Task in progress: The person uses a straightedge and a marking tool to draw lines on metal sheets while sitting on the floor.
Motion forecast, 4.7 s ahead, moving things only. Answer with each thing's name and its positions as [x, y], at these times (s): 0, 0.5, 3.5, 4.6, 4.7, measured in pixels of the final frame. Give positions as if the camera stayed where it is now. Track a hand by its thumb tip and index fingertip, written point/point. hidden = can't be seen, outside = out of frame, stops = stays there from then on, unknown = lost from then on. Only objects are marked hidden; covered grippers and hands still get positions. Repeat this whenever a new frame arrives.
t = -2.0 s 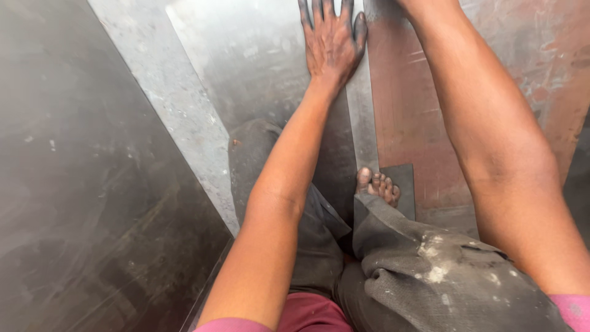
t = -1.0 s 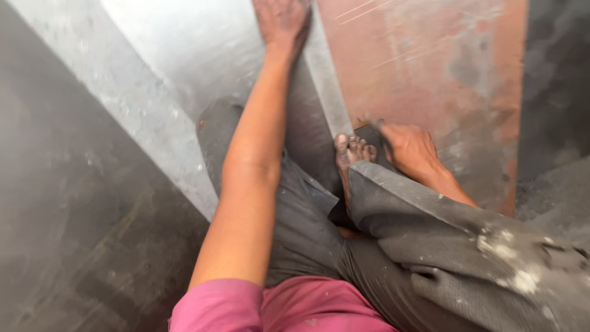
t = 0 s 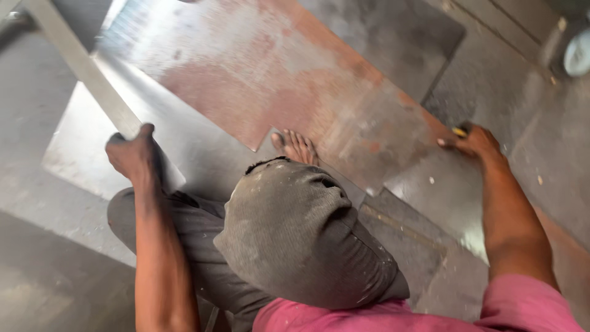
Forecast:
steel L-shaped square ruler: [92, 78] [155, 75] [286, 64] stops
yellow marking tool: [459, 132] [460, 166] hidden [386, 8] [385, 7]
rusty notched metal sheet: [290, 83] [316, 80] [295, 39] stops
left hand: [149, 130]/[137, 141] [183, 138]/[154, 143] [235, 113]/[206, 106] stops
right hand: [439, 145]/[461, 128] [439, 173]/[464, 164] unknown

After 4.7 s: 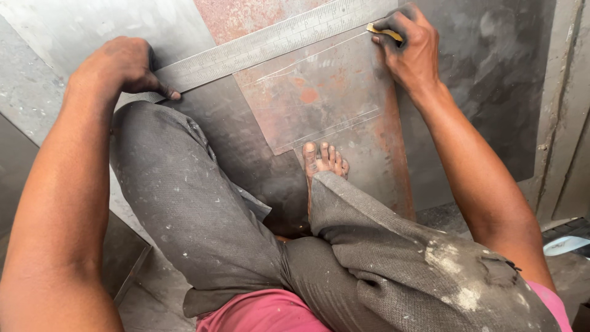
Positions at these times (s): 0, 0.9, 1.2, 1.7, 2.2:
steel L-shaped square ruler: [258, 48] [280, 60] [251, 41] [263, 56] [252, 64]
yellow marking tool: [386, 33] outside outside outside hidden
left hand: [174, 102]/[137, 81] [177, 108]/[160, 109] [171, 101]/[158, 100] [178, 109]/[158, 106] [231, 102]/[191, 77]
right hand: [379, 36]/[380, 27] outside outside outside unknown

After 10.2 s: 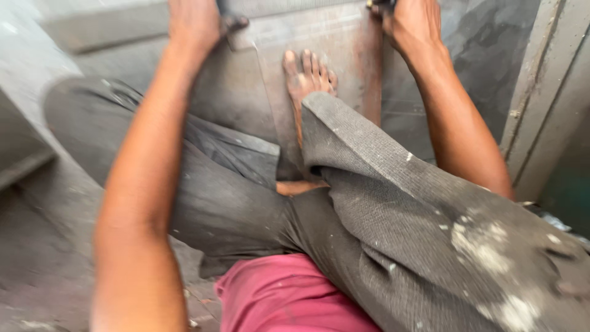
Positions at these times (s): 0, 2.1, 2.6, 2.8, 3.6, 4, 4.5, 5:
steel L-shaped square ruler: hidden [254, 36] [236, 22] [228, 11] [223, 6] [207, 6] stops
yellow marking tool: [375, 4] hidden [422, 11] [428, 23] [268, 21] [258, 20] [264, 48] [242, 24]

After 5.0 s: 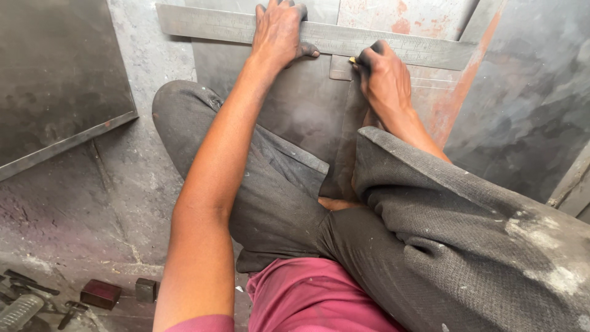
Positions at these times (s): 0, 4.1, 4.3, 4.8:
steel L-shaped square ruler: [332, 39] [358, 38] [359, 30] [353, 49]
yellow marking tool: [354, 62] hidden hidden [341, 100]
left hand: [315, 54]/[300, 22] outside [377, 0]/outside [362, 4]/outside
right hand: [357, 64]/[360, 63] outside [373, 111]/[366, 90] [338, 102]/[332, 75]

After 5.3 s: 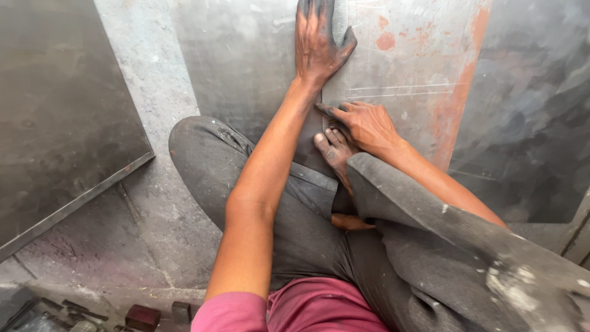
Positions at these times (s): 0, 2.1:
left hand: [348, 31]/outside [333, 20]/[324, 18]
right hand: [340, 124]/[322, 102] [360, 41]/[365, 25]

